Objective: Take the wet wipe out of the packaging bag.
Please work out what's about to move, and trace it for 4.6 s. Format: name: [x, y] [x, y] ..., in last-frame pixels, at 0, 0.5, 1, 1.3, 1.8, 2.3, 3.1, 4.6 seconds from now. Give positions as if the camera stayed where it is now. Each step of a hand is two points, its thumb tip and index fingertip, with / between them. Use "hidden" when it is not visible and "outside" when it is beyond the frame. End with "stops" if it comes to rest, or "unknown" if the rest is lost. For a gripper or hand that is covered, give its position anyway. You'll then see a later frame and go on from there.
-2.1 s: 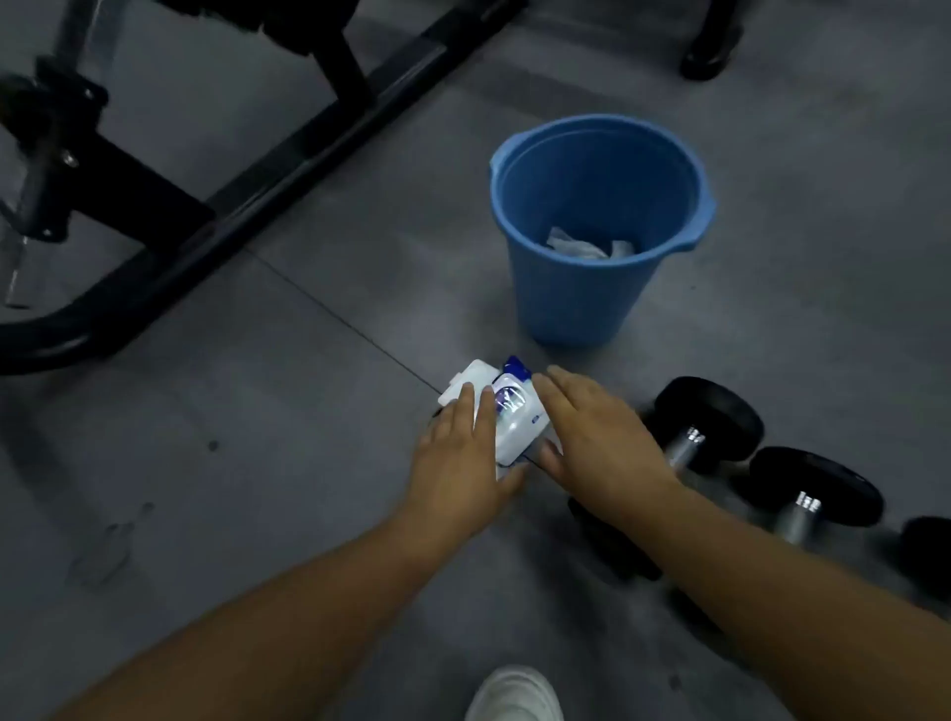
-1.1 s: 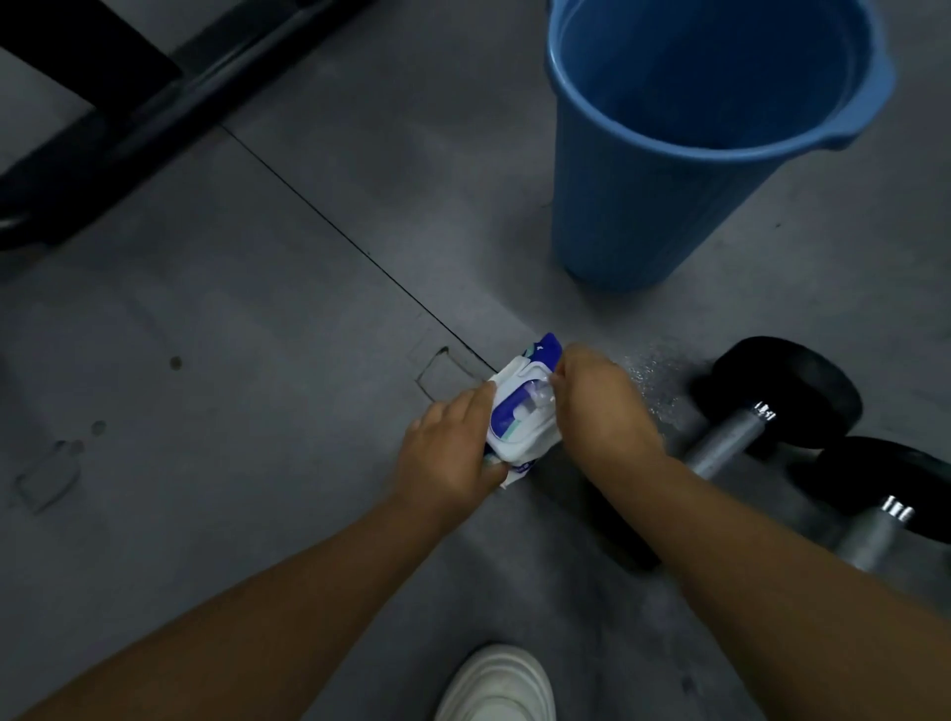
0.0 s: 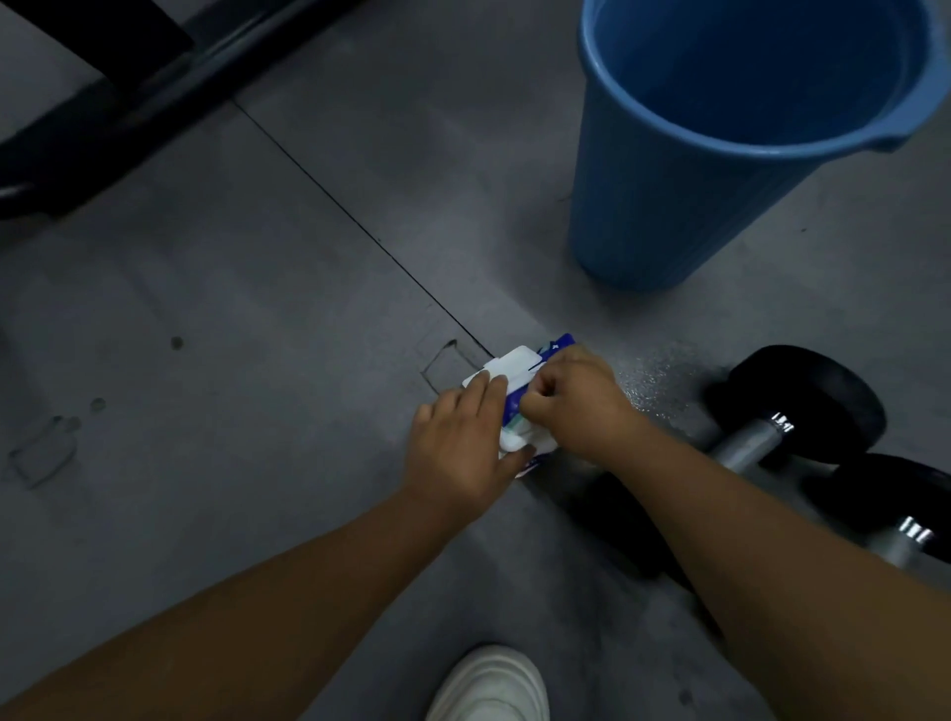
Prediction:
white and blue wet wipe pack: [520, 398] [527, 401] [535, 418] [545, 420] [545, 414] [554, 415] [530, 409] [558, 437]
white wet wipe: hidden hidden [535, 373] [546, 371] [570, 338] [583, 337] [589, 347] [684, 349]
left hand: [529, 441]/[497, 370] [521, 440]/[501, 375] [513, 434]/[506, 371] [568, 432]/[539, 348] [505, 373]/[496, 394] [539, 374]/[510, 354] [595, 414]/[570, 367] [622, 290]/[621, 338]
right hand: [529, 398]/[541, 412] [525, 403]/[538, 406] [558, 345]/[552, 360] [566, 325]/[573, 339] [639, 297]/[624, 278] [641, 298]/[615, 319] [607, 311]/[585, 333] [759, 336]/[721, 318]

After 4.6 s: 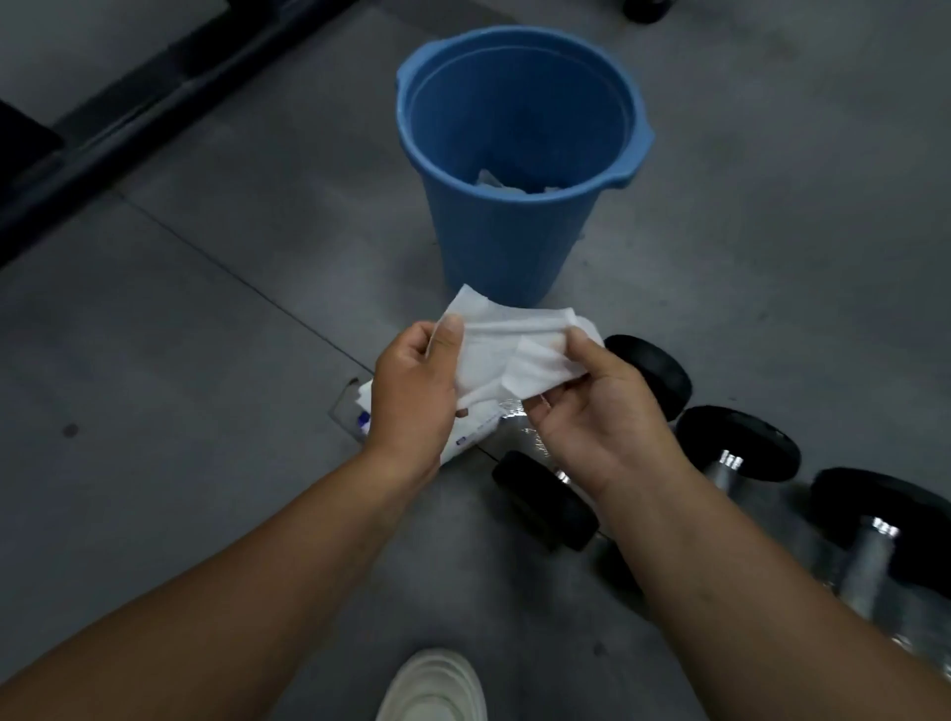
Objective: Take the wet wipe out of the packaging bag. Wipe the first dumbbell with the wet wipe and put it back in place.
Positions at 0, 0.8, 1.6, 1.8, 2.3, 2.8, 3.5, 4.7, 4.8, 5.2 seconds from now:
white wet wipe: [510, 349] outside [800, 474] [702, 466] [688, 585] outside outside outside outside outside
black dumbbell with chrome handle: [591, 443] [591, 443] [598, 437] [591, 435] [541, 533] outside outside outside stops
left hand: [452, 311]/[463, 349] outside [596, 487]/[574, 425] [587, 481]/[570, 437] [523, 604]/[521, 580] outside outside outside/[681, 645] outside/[677, 655] outside/[677, 650]
right hand: [556, 330]/[535, 321] outside [816, 490]/[803, 427] [733, 453]/[722, 400] [722, 583]/[702, 511] outside outside outside outside outside

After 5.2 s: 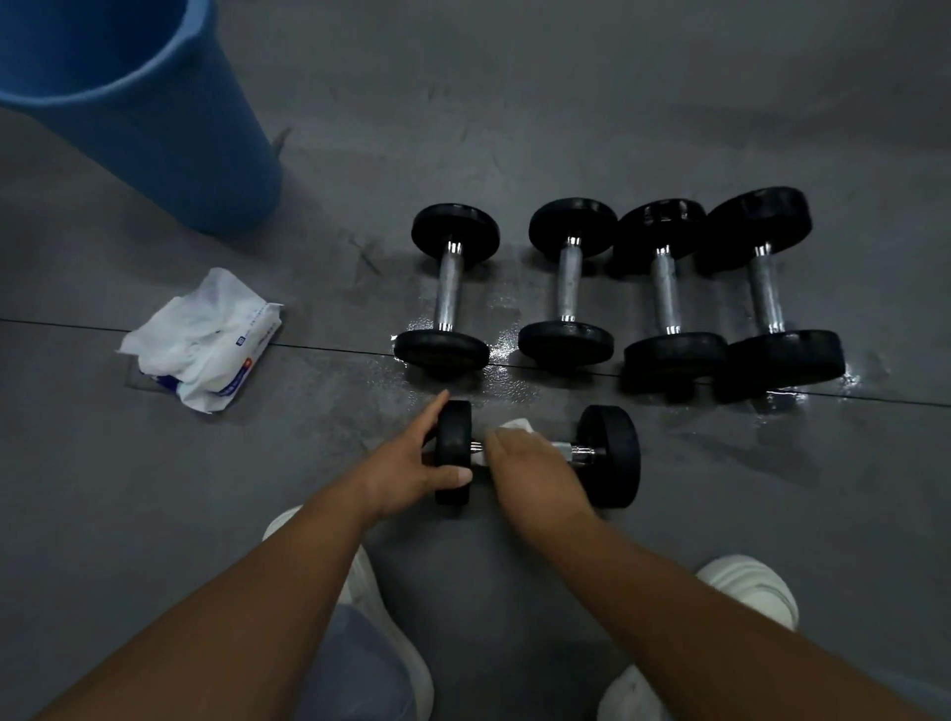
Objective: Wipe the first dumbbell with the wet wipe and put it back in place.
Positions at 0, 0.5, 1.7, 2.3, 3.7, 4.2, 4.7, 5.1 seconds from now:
white wet wipe: [513, 431] [535, 436] [495, 455] [486, 468] [500, 452] [496, 458] [491, 464] [492, 474]
black dumbbell with chrome handle: [535, 453] [532, 445] [533, 446] [533, 447] [533, 451] [531, 447] [535, 471] [536, 479]
left hand: [467, 479]/[447, 390] [470, 461]/[442, 384] [470, 457]/[444, 385] [472, 465]/[442, 387] [471, 475]/[450, 390] [472, 462]/[447, 389] [495, 478]/[457, 423] [485, 455]/[474, 458]
right hand: [496, 458]/[488, 448] [554, 440]/[558, 425] [473, 452]/[472, 451] [482, 471]/[474, 456] [517, 455]/[507, 445] [569, 444]/[565, 437] [493, 481]/[480, 484] [492, 481]/[492, 468]

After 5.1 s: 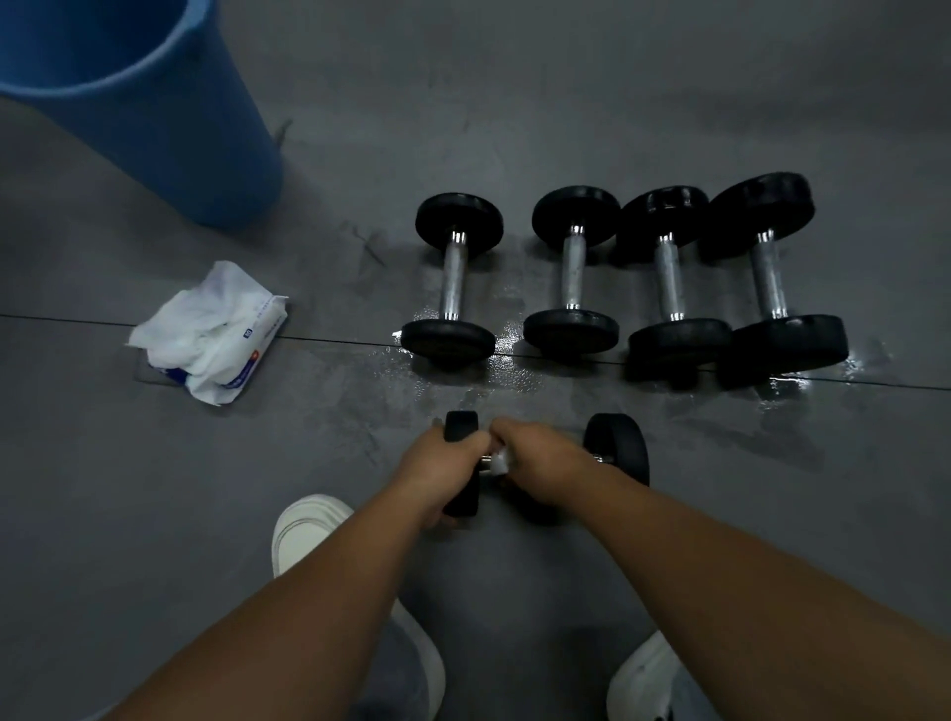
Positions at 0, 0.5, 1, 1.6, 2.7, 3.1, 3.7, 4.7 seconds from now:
white wet wipe: [499, 461] [487, 448] [492, 479] [496, 430] [566, 451] [569, 422] [513, 429] [494, 423]
black dumbbell with chrome handle: [544, 464] [545, 447] [538, 489] [534, 415] [536, 440] stops
left hand: [494, 440]/[482, 445] [477, 408]/[473, 393] [490, 435]/[479, 445] [481, 403]/[468, 395] [485, 450]/[460, 407] [489, 450]/[461, 408] [493, 426]/[462, 396] [470, 502]/[468, 391]
right hand: [500, 468]/[500, 455] [498, 462]/[484, 435] [497, 496]/[504, 476] [509, 446]/[510, 412] [568, 430]/[564, 425] [564, 439]/[561, 409] [508, 460]/[496, 433] [500, 462]/[501, 450]

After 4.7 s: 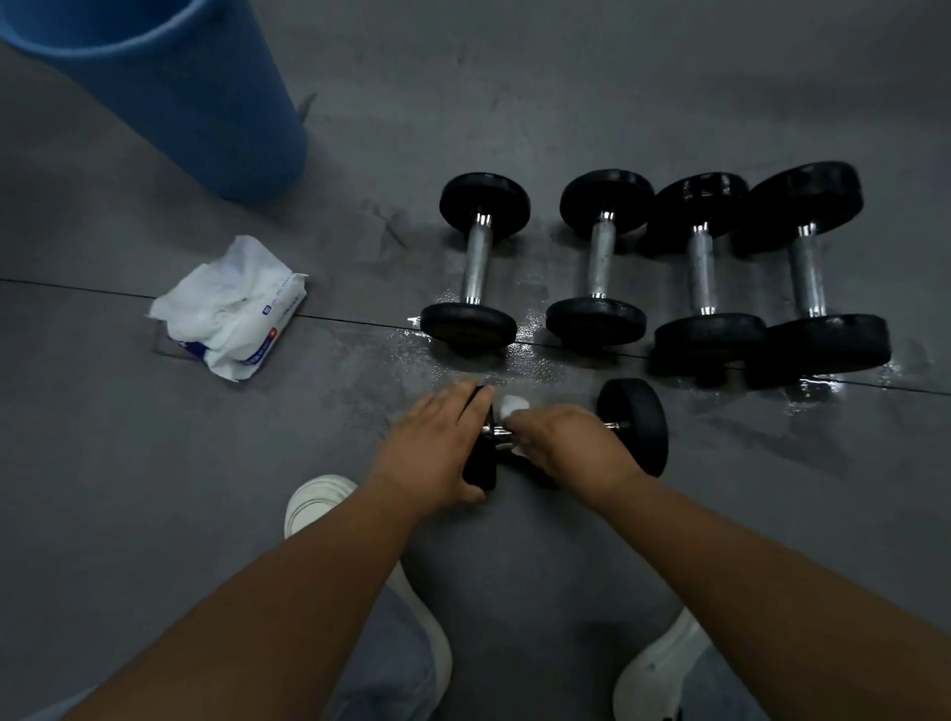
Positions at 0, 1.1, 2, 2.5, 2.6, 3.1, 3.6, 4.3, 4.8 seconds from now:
white wet wipe: [513, 412] [504, 440] [551, 429] [561, 410] [569, 397] [538, 422] [507, 447] [506, 438] [516, 461]
right hand: [518, 452]/[519, 440] [507, 454]/[503, 434] [571, 429]/[584, 422] [584, 410]/[563, 391] [581, 414]/[553, 371] [594, 425]/[596, 412] [525, 450]/[517, 420] [520, 447]/[514, 440] [534, 476]/[512, 465]

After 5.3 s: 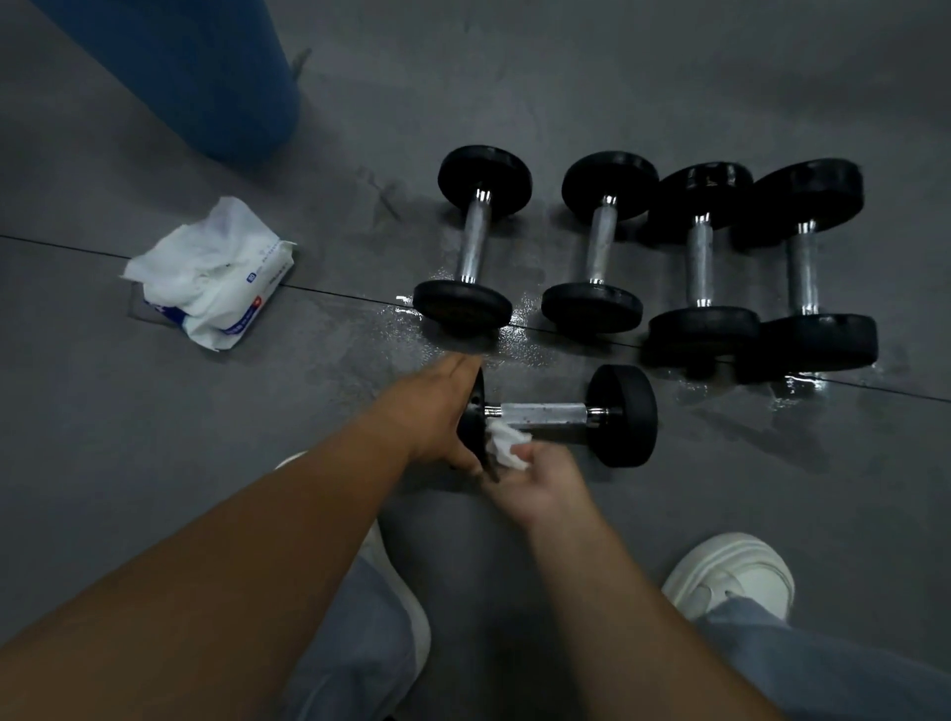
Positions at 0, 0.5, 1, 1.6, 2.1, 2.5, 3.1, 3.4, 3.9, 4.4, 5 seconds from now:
white wet wipe: [508, 444] [530, 449] [580, 422] [552, 428] [520, 438] [496, 397] [536, 412] [541, 420] [549, 433] [558, 446] [589, 422]
left hand: [475, 471]/[479, 358] [477, 473]/[479, 358] [484, 476]/[479, 362] [487, 490]/[475, 373] [495, 475]/[478, 362] stops
right hand: [507, 452]/[491, 427] [530, 458]/[526, 431] [580, 429]/[583, 418] [544, 424]/[549, 404] [501, 450]/[497, 432] [513, 429]/[507, 397] [559, 405]/[559, 398] [580, 382]/[570, 363] [564, 404]/[566, 387] [562, 462]/[555, 455] [578, 443]/[569, 420]

